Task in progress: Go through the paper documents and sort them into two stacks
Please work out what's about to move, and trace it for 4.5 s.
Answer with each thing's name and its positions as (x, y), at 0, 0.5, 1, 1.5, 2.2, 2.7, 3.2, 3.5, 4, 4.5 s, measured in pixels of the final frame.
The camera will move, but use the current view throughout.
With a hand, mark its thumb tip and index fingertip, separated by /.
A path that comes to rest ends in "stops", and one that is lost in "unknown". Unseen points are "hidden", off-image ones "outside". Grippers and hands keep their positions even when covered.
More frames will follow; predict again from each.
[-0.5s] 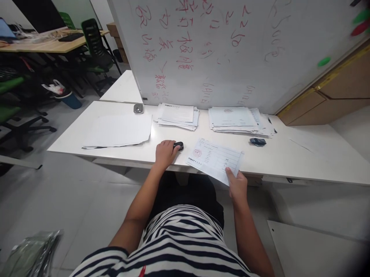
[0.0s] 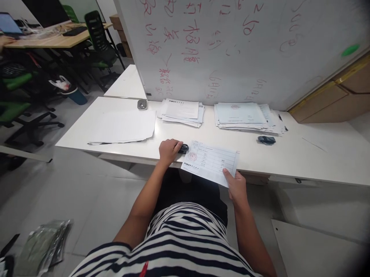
pale blue forms with table and red stamp: (210, 162) (201, 164) (201, 165) (215, 166) (233, 157) (185, 108) (181, 108) stops
left hand: (181, 142)/(180, 146) (182, 145)/(182, 147) (182, 146)/(184, 146) (180, 143)/(179, 134) (181, 142)/(181, 139) stops
right hand: (224, 169)/(223, 166) (216, 169)/(215, 166) (215, 170)/(214, 167) (232, 171)/(230, 170) (245, 167)/(246, 163) (198, 111)/(200, 109) (221, 123)/(227, 115) (227, 123)/(229, 120) (229, 122)/(230, 119) (222, 122)/(232, 116)

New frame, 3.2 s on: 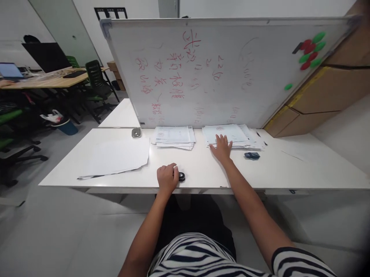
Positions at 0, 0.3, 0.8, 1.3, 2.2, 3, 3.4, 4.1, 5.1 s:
pale blue documents with blank white back: (224, 133) (224, 133) (224, 133) (224, 133) (223, 132) (198, 172) (211, 169) (212, 176) (199, 191)
left hand: (176, 168)/(176, 166) (176, 168)/(176, 165) (176, 168)/(176, 166) (176, 168)/(175, 166) (176, 168)/(176, 166) (180, 181)/(174, 175) (193, 176)/(189, 172) (192, 183)/(185, 173) (181, 174)/(178, 173)
right hand: (211, 145)/(214, 137) (215, 144)/(217, 141) (218, 144)/(217, 141) (211, 144)/(219, 138) (220, 139)/(218, 137) (234, 187)/(233, 175) (227, 175)/(228, 171) (225, 182)/(224, 181) (217, 197)/(213, 193)

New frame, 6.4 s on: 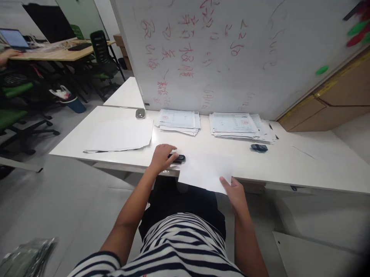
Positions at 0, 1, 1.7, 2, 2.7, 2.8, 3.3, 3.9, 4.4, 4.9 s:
black stapler: (174, 158) (173, 155) (174, 154) (175, 154) (174, 154) (175, 154) (175, 153) (172, 151) (169, 152) (169, 152)
pale blue documents with blank white back: (206, 170) (192, 120) (179, 118) stops
pale blue documents with round red seal: (234, 124) (234, 124) (234, 124) (236, 121) (238, 119) (238, 119) (235, 119) (228, 116) (208, 156) (203, 160)
left hand: (178, 153)/(177, 149) (177, 159)/(173, 154) (177, 157)/(173, 153) (177, 156)/(174, 152) (176, 156)/(173, 152) (177, 156)/(173, 152) (176, 156)/(173, 152) (176, 153)/(171, 149) (190, 155)/(191, 155) (192, 158)/(188, 155)
right hand: (222, 176)/(221, 175) (205, 123)/(207, 120) (220, 131)/(222, 127) (224, 130)/(222, 126) (224, 129)/(222, 127) (225, 129)/(222, 127) (226, 128)/(222, 128) (230, 127)/(227, 128) (229, 153)/(224, 155) (211, 162)/(224, 152)

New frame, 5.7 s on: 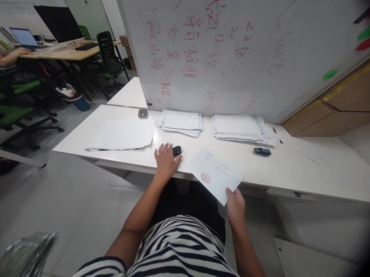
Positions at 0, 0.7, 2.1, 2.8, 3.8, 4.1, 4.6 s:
black stapler: (171, 153) (173, 157) (174, 162) stops
pale blue documents with round red seal: (216, 175) (202, 177) (208, 181) (219, 170) (187, 120) stops
left hand: (181, 156)/(177, 148) (178, 161)/(177, 155) (180, 158)/(178, 161) stops
right hand: (226, 187)/(226, 183) (219, 185)/(218, 179) (232, 187)/(230, 186) (239, 176)/(237, 175) (221, 135)/(223, 131) (228, 135)/(224, 134) (232, 133)/(230, 131)

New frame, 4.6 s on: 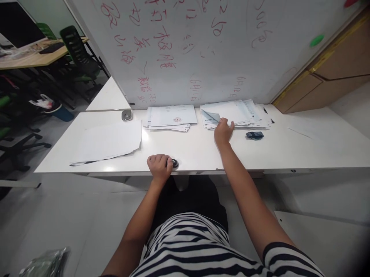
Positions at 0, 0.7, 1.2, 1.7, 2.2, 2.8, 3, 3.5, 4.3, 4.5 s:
white form with black logo: (224, 112) (220, 113) (221, 112) (221, 120) (225, 120) (226, 121) (226, 121) (209, 119) (172, 181) (170, 185)
left hand: (169, 159)/(169, 160) (169, 159)/(169, 160) (169, 159)/(170, 160) (169, 158)/(169, 160) (169, 158)/(169, 160) (169, 158)/(170, 160) (169, 159)/(170, 160) (170, 158)/(170, 159) (156, 183)/(154, 179) (156, 188)/(154, 184)
right hand: (222, 122)/(220, 120) (215, 124)/(214, 123) (212, 123)/(211, 121) (207, 126)/(208, 126) (210, 127)/(210, 120) (206, 125)/(213, 118) (208, 125)/(212, 119) (221, 127)/(218, 122) (207, 126)/(215, 115) (206, 124)/(213, 117)

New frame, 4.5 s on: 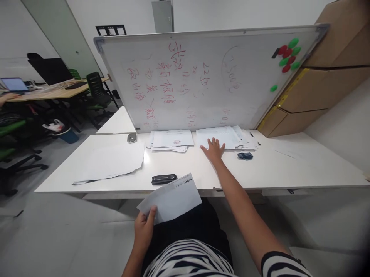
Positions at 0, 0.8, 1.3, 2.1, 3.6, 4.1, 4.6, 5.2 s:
white form with black logo: (171, 199) (174, 187) (177, 188) (208, 182) (192, 196) (190, 196) (190, 199) (213, 184)
plain white sheet: (217, 138) (210, 156) (180, 189) (204, 183) (187, 196) (183, 194) (184, 202) (208, 197)
left hand: (155, 207)/(154, 204) (163, 193)/(165, 192) (168, 198)/(166, 192) (186, 186)/(188, 183) (166, 171)/(168, 170) (182, 166)/(175, 158) (184, 169)/(177, 160) (169, 183)/(166, 174)
right hand: (202, 146)/(208, 140) (232, 164)/(220, 155) (206, 192)/(197, 186) (222, 183)/(225, 181) (208, 194)/(206, 190) (207, 195)/(206, 192) (205, 197)/(204, 193) (225, 193)/(227, 188)

